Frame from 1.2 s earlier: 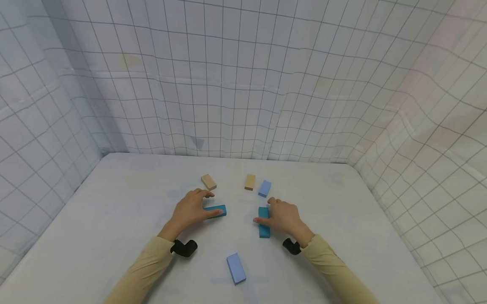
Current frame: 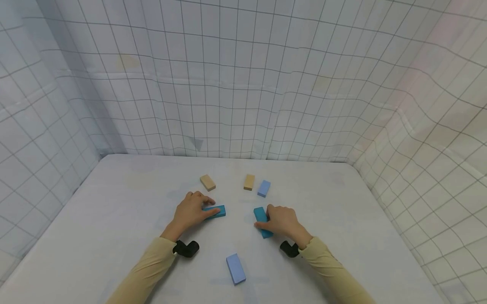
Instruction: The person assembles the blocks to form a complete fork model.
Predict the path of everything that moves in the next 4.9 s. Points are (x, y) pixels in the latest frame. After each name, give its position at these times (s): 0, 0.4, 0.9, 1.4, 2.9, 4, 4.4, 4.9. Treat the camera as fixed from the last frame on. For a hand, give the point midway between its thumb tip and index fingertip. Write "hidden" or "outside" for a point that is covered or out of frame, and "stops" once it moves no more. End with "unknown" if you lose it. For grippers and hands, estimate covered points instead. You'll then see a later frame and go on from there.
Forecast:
long teal block: (214, 211) (213, 211) (214, 211) (215, 212) (216, 213) (238, 220) stops
left hand: (209, 208) (210, 208) (210, 209) (211, 210) (213, 208) (231, 212) stops
right hand: (255, 223) (255, 223) (255, 222) (255, 221) (256, 217) (259, 213) stops

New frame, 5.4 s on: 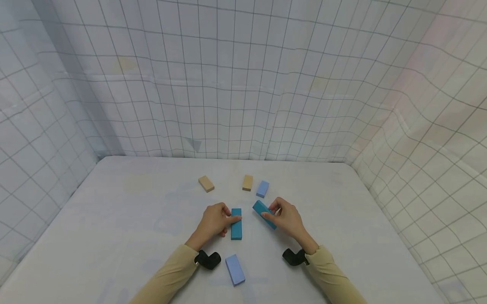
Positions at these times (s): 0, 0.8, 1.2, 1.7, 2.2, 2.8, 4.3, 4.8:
long teal block: (266, 215) (262, 213) (257, 204) (248, 198) (241, 199) (238, 199) stops
right hand: (258, 213) (254, 210) (250, 202) (241, 197) (233, 196) (229, 197) (228, 198) (232, 199)

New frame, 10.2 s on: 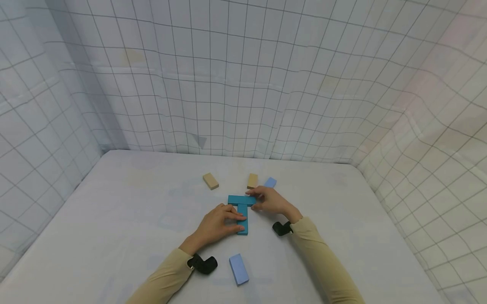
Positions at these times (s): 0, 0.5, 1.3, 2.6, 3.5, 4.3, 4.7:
light blue block: (239, 269) (239, 269) (239, 269) (239, 269) (239, 269) (241, 263) (245, 256)
right hand: (241, 200) (244, 198) (245, 231) (236, 265) (231, 269) (233, 264) (237, 256)

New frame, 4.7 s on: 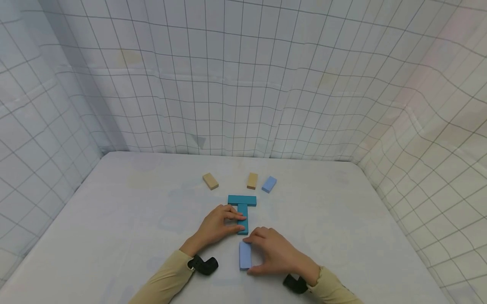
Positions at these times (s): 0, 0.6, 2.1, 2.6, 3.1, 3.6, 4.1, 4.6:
light blue block: (245, 256) (247, 253) (243, 248) stops

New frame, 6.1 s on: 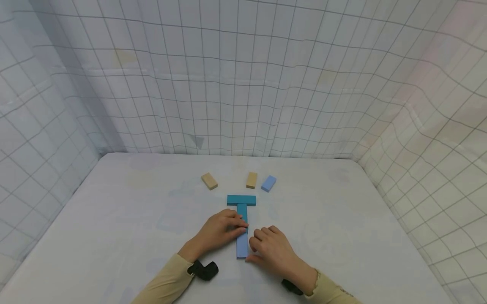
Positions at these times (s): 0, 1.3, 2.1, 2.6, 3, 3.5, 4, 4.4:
right hand: (244, 256) (243, 256) (243, 257) (242, 258) (242, 260) (250, 234) (252, 206) (254, 194)

